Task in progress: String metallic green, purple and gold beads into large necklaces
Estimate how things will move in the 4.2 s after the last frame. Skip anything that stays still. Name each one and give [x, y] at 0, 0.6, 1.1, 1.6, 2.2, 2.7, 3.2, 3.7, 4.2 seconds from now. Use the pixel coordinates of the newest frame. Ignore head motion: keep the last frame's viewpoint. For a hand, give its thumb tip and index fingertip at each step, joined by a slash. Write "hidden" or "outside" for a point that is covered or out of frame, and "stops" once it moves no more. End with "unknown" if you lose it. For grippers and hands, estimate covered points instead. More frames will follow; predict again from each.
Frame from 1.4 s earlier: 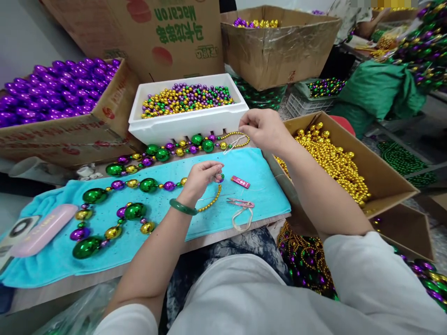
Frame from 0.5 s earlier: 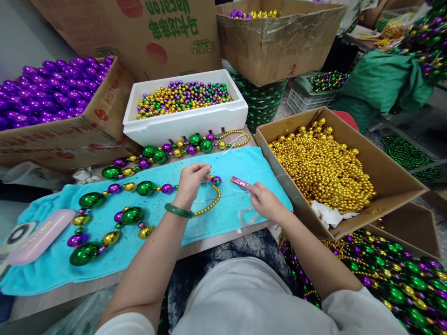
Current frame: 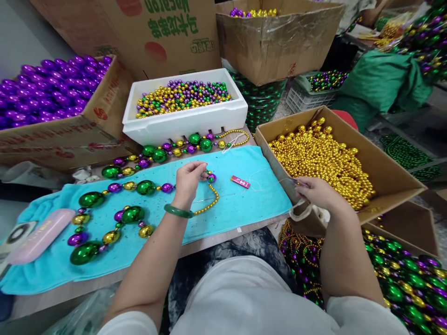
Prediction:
green, purple and gold bead necklace: [131, 200] [134, 200] [136, 200] [137, 199] [135, 199] [129, 201] [111, 212] [92, 225] [94, 225]
pink thread snips with white loop: [302, 185] [242, 171] [239, 179] [237, 187] [236, 187] [246, 185] hidden hidden hidden
left hand: [208, 164]/[207, 165] [228, 175]/[227, 177] [227, 172]/[224, 174] [229, 175]/[228, 176] [232, 179]/[229, 182] [218, 172]/[217, 172] [185, 166]/[186, 166] [143, 169]/[147, 168] [160, 188]/[168, 187]
right hand: [294, 188]/[296, 192] [227, 174]/[231, 175] [238, 174]/[231, 180] [232, 179]/[231, 187] [231, 181]/[232, 187] [237, 184]/[234, 181] [190, 185]/[193, 185] [163, 193]/[166, 193] [152, 181]/[155, 182]

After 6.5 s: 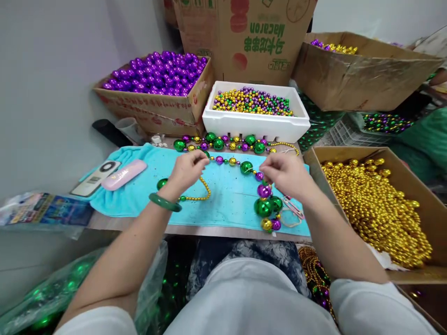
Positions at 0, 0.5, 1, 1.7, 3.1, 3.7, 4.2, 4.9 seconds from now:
green, purple and gold bead necklace: [230, 172] [215, 179] stops
left hand: [210, 162]/[210, 164] [223, 178]/[223, 183] [215, 183]/[217, 185] [215, 180]/[218, 183] [218, 175]/[216, 178] [212, 187]/[216, 186] [218, 187]/[221, 185] [213, 186]/[219, 184]
right hand: [261, 168]/[262, 173] [225, 181]/[226, 183] [221, 178]/[223, 179] [218, 181]/[220, 184] [221, 179]/[219, 182] [224, 185]/[223, 188] stops

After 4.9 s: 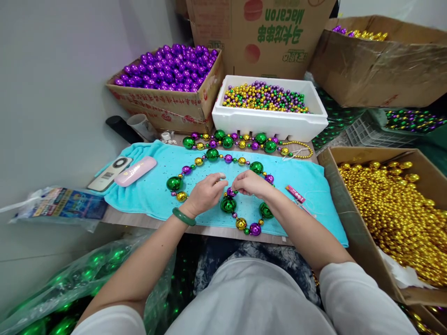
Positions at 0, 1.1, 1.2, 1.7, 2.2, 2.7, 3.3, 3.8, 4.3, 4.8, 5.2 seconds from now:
left hand: [222, 187]/[229, 185] [230, 189]/[232, 189] [230, 187]/[233, 187] [229, 186]/[228, 192] [226, 185]/[225, 189] [225, 181]/[227, 181] [228, 181]/[231, 180] [225, 181]/[227, 184] [233, 192]/[233, 196] [232, 177]/[230, 184] [227, 180]/[228, 186]
right hand: [232, 189]/[234, 190] [232, 186]/[233, 185] [232, 184]/[233, 184] [233, 182]/[231, 185] [229, 186]/[227, 188] [226, 185]/[224, 184] [228, 183]/[232, 183] [253, 189]/[251, 188] [249, 180]/[254, 180] [242, 171]/[247, 170] [243, 174]/[248, 173]

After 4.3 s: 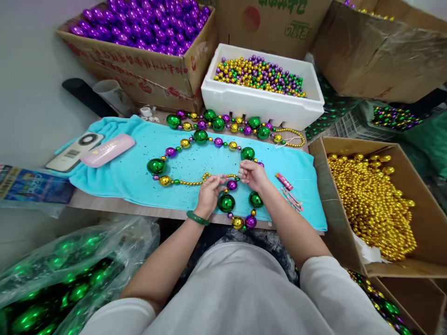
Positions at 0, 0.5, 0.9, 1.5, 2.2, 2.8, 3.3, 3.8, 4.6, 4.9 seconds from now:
green, purple and gold bead necklace: [210, 177] [211, 176] [214, 172] [216, 173] [217, 174] [217, 173] stops
left hand: [222, 177]/[222, 182] [222, 162]/[219, 169] [216, 165]/[216, 171] [231, 175]/[227, 183] [238, 182]/[236, 186] [239, 182]/[236, 185] [239, 181]/[238, 183] [235, 179]/[235, 181] [228, 182]/[230, 186] [225, 183]/[228, 186]
right hand: [240, 166]/[244, 166] [232, 155]/[238, 155] [234, 159]/[239, 158] [232, 166]/[237, 164] [233, 166]/[237, 165] [233, 166]/[233, 168] [221, 202]/[222, 203] [244, 180]/[240, 176] [243, 181]/[242, 183] [246, 179]/[242, 178]

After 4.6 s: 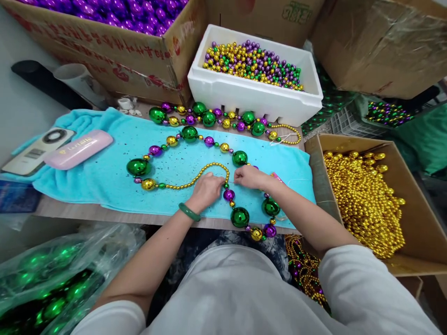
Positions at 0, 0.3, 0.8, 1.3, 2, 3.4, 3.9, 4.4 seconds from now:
left hand: [220, 184]/[223, 187] [217, 185]/[220, 187] [217, 182]/[217, 185] [212, 182]/[211, 185] [231, 171]/[229, 165] [224, 171]/[228, 166] [224, 172]/[225, 171] [214, 179]/[216, 183]
right hand: [236, 182]/[234, 184] [239, 180]/[235, 179] [245, 175]/[242, 177] [250, 170]/[249, 172] [236, 165]/[234, 166] [229, 168]/[224, 169] [229, 173]/[229, 174] [253, 177]/[248, 178]

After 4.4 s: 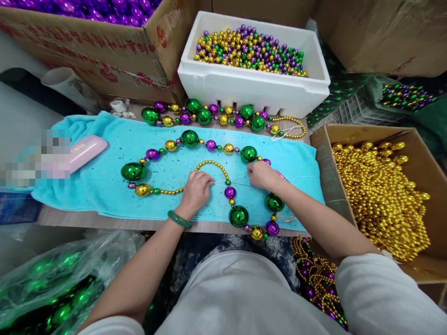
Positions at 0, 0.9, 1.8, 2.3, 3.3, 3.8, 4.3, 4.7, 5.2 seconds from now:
left hand: [212, 181]/[214, 184] [218, 167]/[215, 169] [224, 177]/[222, 181] [229, 172]/[231, 172] [225, 171]/[227, 174] [226, 174]/[228, 175] [226, 171]/[229, 171] [222, 170]/[223, 170] [215, 168]/[213, 170]
right hand: [254, 176]/[250, 177] [230, 168]/[233, 168] [233, 173]/[234, 173] [237, 163]/[234, 166] [231, 169]/[230, 171] [230, 182]/[227, 181] [230, 174]/[224, 171] [233, 175]/[233, 176] [247, 169]/[250, 169]

